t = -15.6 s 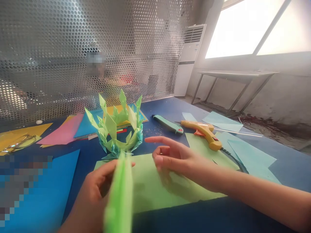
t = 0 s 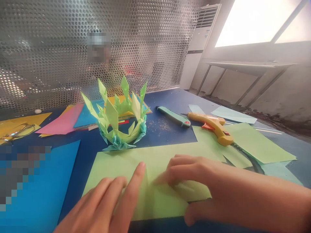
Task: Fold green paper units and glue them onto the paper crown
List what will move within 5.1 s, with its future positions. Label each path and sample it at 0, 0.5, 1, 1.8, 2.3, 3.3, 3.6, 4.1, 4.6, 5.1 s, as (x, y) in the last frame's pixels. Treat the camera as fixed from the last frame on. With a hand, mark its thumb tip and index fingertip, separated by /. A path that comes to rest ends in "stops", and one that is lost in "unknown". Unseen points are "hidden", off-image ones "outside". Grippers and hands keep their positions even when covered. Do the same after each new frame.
folded green paper unit: (148, 197) (158, 181) (155, 172) (152, 185) (152, 183) (152, 193) (152, 194) (150, 196) (151, 200) (150, 197)
right hand: (177, 195)/(160, 186) (176, 166)/(167, 164) (174, 181)/(162, 150) (159, 188)/(156, 173) (156, 183)/(153, 170) (153, 190)/(153, 187) (152, 192)/(155, 198) (157, 190)/(156, 198) (159, 195)/(157, 205) (150, 191)/(155, 185)

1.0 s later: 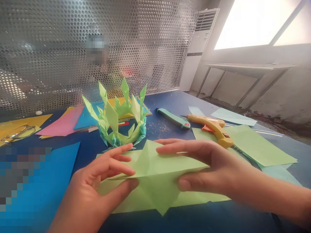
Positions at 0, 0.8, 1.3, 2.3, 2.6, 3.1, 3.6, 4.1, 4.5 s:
folded green paper unit: (155, 175) (151, 188) (151, 186) (151, 196) (152, 198) (150, 199) (150, 203) (150, 200) (146, 190)
left hand: (133, 176)/(130, 178) (132, 185)/(139, 191) (132, 183)/(140, 191) (143, 191)/(146, 201) (143, 192)/(148, 202) (139, 191)/(148, 201) (139, 195)/(146, 203) (140, 199)/(151, 196) (147, 195)/(151, 186)
right hand: (174, 184)/(162, 153) (158, 191)/(155, 175) (156, 186)/(152, 172) (152, 193)/(152, 190) (151, 195)/(155, 201) (156, 194)/(156, 201) (158, 198)/(157, 208) (150, 194)/(154, 188) (151, 187)/(157, 191)

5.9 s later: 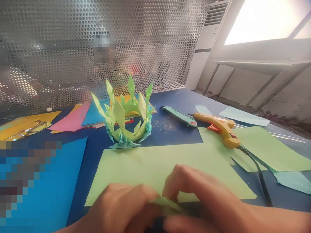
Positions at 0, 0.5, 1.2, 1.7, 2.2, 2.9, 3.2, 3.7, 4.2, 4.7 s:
folded green paper unit: (165, 205) (156, 180) (161, 160) (160, 162) (160, 156) (152, 173) (151, 176) (148, 175) (148, 177) (150, 181)
left hand: (152, 199)/(155, 217) (153, 182)/(144, 208) (149, 163)/(139, 180) (130, 157)/(127, 148) (134, 161)/(132, 155) (150, 172)/(148, 190) (152, 171)/(149, 189) (150, 164)/(140, 188) (151, 171)/(139, 188) (151, 173)/(142, 191)
right hand: (162, 203)/(177, 213) (162, 179)/(180, 194) (167, 150)/(183, 170) (165, 154)/(188, 175) (170, 149)/(186, 171) (164, 177)/(158, 171) (164, 175)/(161, 178) (169, 180)/(151, 175) (173, 192)/(154, 199) (169, 187)/(156, 192)

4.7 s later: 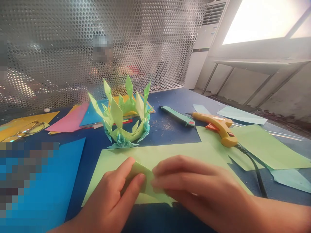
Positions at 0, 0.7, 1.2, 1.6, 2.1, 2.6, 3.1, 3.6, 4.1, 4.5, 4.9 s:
folded green paper unit: (148, 181) (150, 183) (151, 186) (151, 189) (154, 207) (153, 191) (160, 197) (165, 208) (149, 173) (150, 173) (149, 170)
left hand: (148, 173)/(139, 191) (159, 187)/(145, 194) (149, 191)/(147, 205) (151, 194)/(146, 207) (150, 188)/(146, 211) (143, 177)/(143, 203) (149, 191)/(156, 230) (163, 209)/outside (157, 185)/(152, 185) (154, 174)/(149, 190) (153, 175)/(155, 178)
right hand: (167, 187)/(152, 192) (159, 188)/(173, 196) (158, 184)/(169, 195) (161, 181)/(170, 194) (156, 198)/(167, 194) (155, 183)/(163, 184) (161, 177)/(172, 187) (158, 191)/(159, 200) (161, 169)/(159, 167) (164, 167)/(167, 161) (170, 166)/(165, 173)

